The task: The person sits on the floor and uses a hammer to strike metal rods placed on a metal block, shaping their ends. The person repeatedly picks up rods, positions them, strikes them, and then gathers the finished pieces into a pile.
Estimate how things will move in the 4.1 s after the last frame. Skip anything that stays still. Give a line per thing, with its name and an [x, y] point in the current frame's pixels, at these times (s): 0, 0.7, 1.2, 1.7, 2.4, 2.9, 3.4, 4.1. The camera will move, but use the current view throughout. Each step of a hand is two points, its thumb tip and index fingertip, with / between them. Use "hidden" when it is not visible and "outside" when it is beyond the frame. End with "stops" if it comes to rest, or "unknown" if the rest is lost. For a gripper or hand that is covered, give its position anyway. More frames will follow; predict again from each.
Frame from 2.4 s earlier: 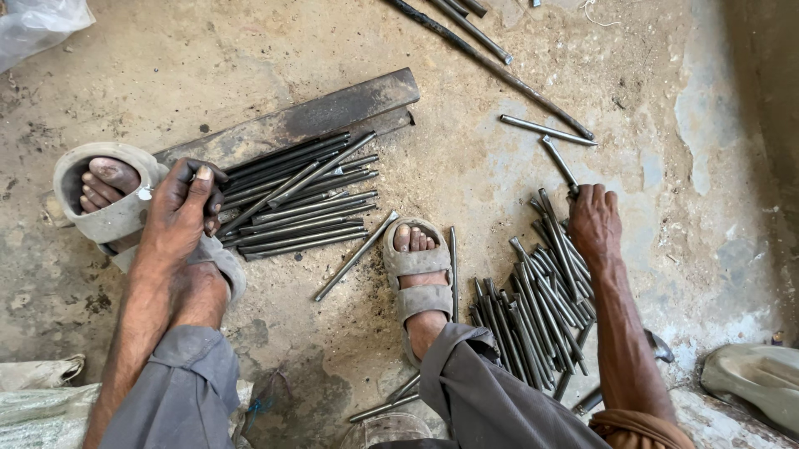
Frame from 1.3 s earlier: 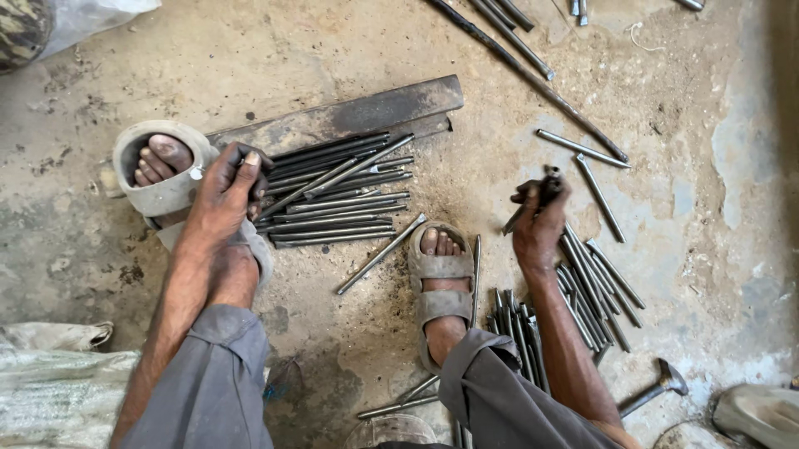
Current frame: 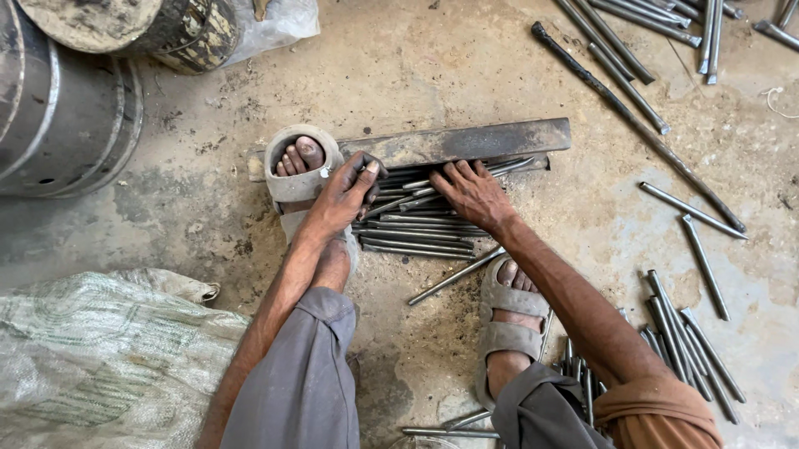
steel rod: hidden hidden hidden hidden [639, 298] [636, 292] [639, 290] [659, 297]
left hand: [375, 165]/[382, 177] [375, 166]/[381, 177] [368, 166]/[375, 176] [358, 162]/[362, 173] stops
right hand: [454, 192]/[434, 173] [439, 187]/[442, 165] [435, 199]/[444, 177] [590, 283]/[614, 277] [633, 299]/[646, 304] [630, 292]/[639, 292] [636, 290]/[656, 286] [656, 287]/[672, 284]

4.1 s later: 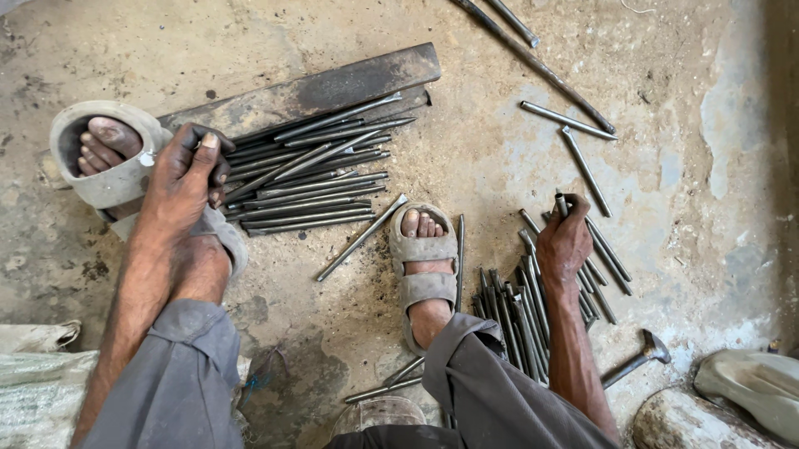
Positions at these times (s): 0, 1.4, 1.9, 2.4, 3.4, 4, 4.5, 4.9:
steel rod: [564, 210] [569, 175] [554, 197] [537, 214] [412, 187] [391, 184] [392, 192] [398, 197]
pointed steel rod: hidden hidden hidden hidden [369, 227] [348, 221] [348, 232] [351, 221]
left hand: [215, 139]/[227, 151] [218, 139]/[229, 153] [218, 138]/[230, 151] [218, 140]/[229, 152] [309, 196]/[316, 199] [354, 232]/[357, 244] [361, 216]/[353, 202] [359, 208]/[350, 178]
right hand: [561, 201]/[573, 194] [555, 173]/[553, 180] [541, 201]/[545, 202] [533, 216]/[548, 210] [389, 184]/[391, 185] [371, 182]/[371, 176] [370, 189]/[368, 180] [392, 179]/[382, 177]

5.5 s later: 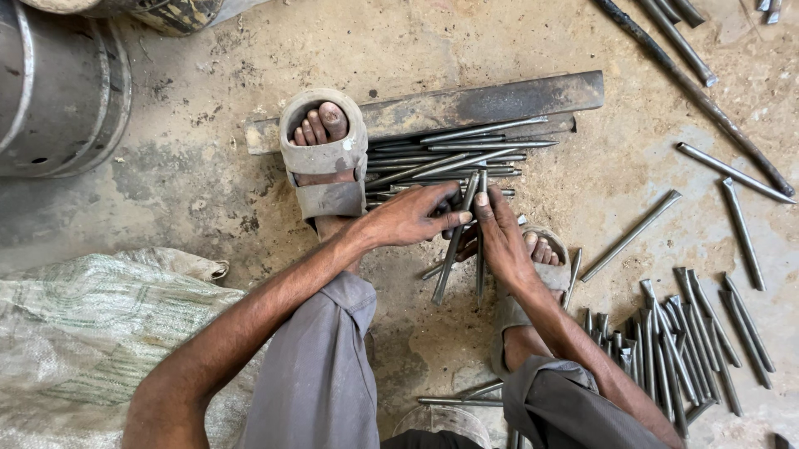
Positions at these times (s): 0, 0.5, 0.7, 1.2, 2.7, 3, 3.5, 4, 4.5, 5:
steel rod: [482, 234] [479, 236] [476, 234] [454, 228] [450, 164] [438, 159] [442, 170] [437, 194] stops
pointed steel rod: [456, 237] [470, 232] [466, 222] [451, 219] [439, 166] [426, 164] [437, 199] [433, 204] stops
left hand: [466, 221]/[460, 190] [464, 223]/[451, 194] [461, 211]/[443, 183] [448, 205]/[443, 189] [449, 165]/[456, 178] [434, 156]/[453, 165] [443, 179]/[474, 184] [456, 196]/[461, 208] stops
right hand: [483, 203]/[474, 187] [478, 203]/[470, 190] [486, 203]/[471, 235] [460, 217]/[446, 221] [451, 213]/[454, 198] [447, 223]/[442, 210] [445, 222]/[438, 211] [651, 143]/[649, 144] [614, 114]/[627, 104] [610, 106]/[624, 86]

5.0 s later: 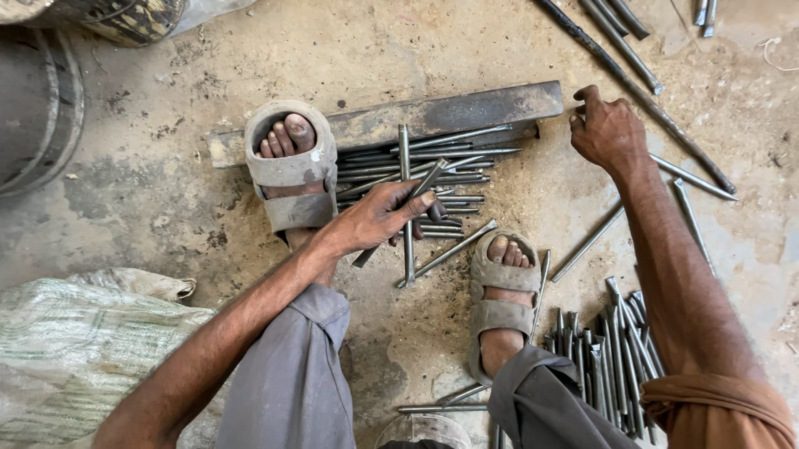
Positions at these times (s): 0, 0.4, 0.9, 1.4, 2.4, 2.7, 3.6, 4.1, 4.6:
long dark metal bar: [637, 91] [640, 86] [611, 130] stops
flat-tipped steel rod: [622, 46] [622, 46] [622, 46] [622, 46] [585, 53] [558, 90] [565, 99] stops
pointed steel rod: [402, 212] [399, 212] [392, 213] [390, 214] [390, 212] [390, 212] [399, 212] [418, 206] [419, 206]
left hand: [429, 204]/[436, 211] [430, 203]/[430, 213] [423, 204]/[423, 213] [419, 205]/[420, 211] [420, 203]/[419, 215] [421, 202]/[420, 214] [427, 200]/[431, 216] [433, 216]/[438, 220] [438, 218]/[435, 220]
right hand: [572, 113]/[583, 94] [584, 80]/[632, 56] [606, 61]/[654, 34] [619, 98]/[669, 67] [599, 91]/[610, 87] [595, 108]/[598, 110] [418, 260]/[422, 241] [420, 285]/[422, 266] [418, 280]/[425, 253]

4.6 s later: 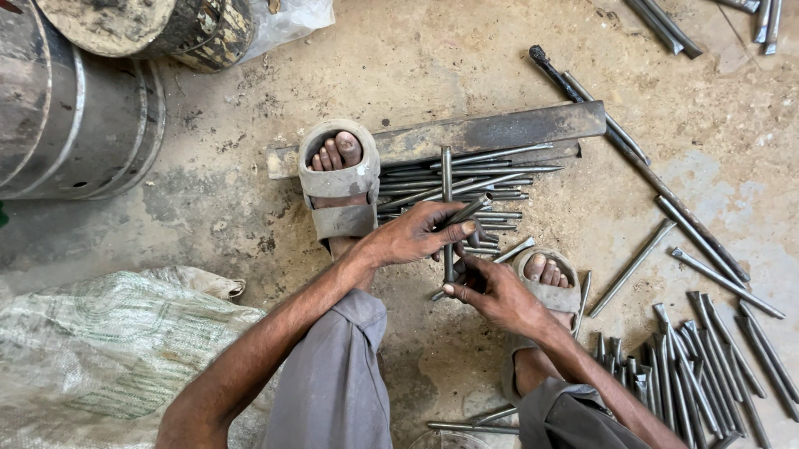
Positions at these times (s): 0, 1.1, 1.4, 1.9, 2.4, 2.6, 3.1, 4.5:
steel rod: [447, 217] [446, 216] [446, 217] [448, 218] [447, 217] [446, 215] [445, 213] [495, 269]
pointed steel rod: [454, 220] [455, 220] [455, 221] [458, 225] [450, 241] [450, 243] [455, 242] [414, 193]
left hand: [472, 232]/[469, 234] [470, 233]/[470, 234] [468, 236]/[471, 229] [469, 243]/[475, 234] [459, 223]/[484, 230] [457, 216]/[482, 227] [452, 206]/[480, 232] [382, 159]/[419, 176]
right hand: [450, 292]/[458, 266] [449, 291]/[460, 260] [450, 290]/[461, 263] [452, 289]/[464, 258] [453, 289]/[462, 256] [454, 290]/[462, 258] [455, 290]/[457, 266] [538, 254]/[527, 255]

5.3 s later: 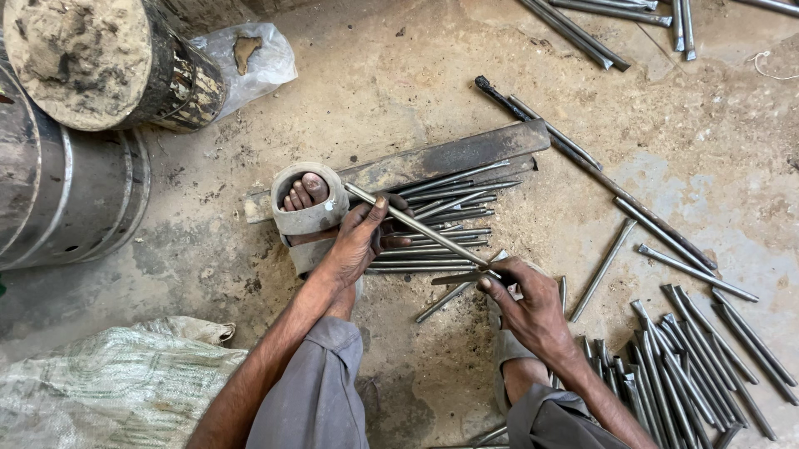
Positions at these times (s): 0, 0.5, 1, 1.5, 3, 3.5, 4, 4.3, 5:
flat-tipped steel rod: [458, 291] [458, 291] [458, 291] [458, 291] [458, 294] [420, 280] [427, 278] [426, 279] [419, 301]
steel rod: [472, 277] [473, 283] [466, 281] [483, 235] [359, 224] stops
pointed steel rod: [421, 228] [407, 223] [412, 228] [414, 222] [365, 223] stops
left hand: [379, 203]/[403, 206] [373, 200]/[391, 199] [376, 202]/[393, 203] [383, 202]/[396, 204] [349, 186]/[369, 189] [348, 187]/[368, 190] [355, 188]/[375, 191] stops
right hand: [485, 285]/[488, 272] [485, 293]/[487, 275] [489, 280]/[488, 271] [540, 245]/[532, 248] [474, 294]/[459, 286] [444, 287]/[425, 265] [447, 287]/[446, 262] [443, 289]/[444, 262] [443, 302]/[446, 280]

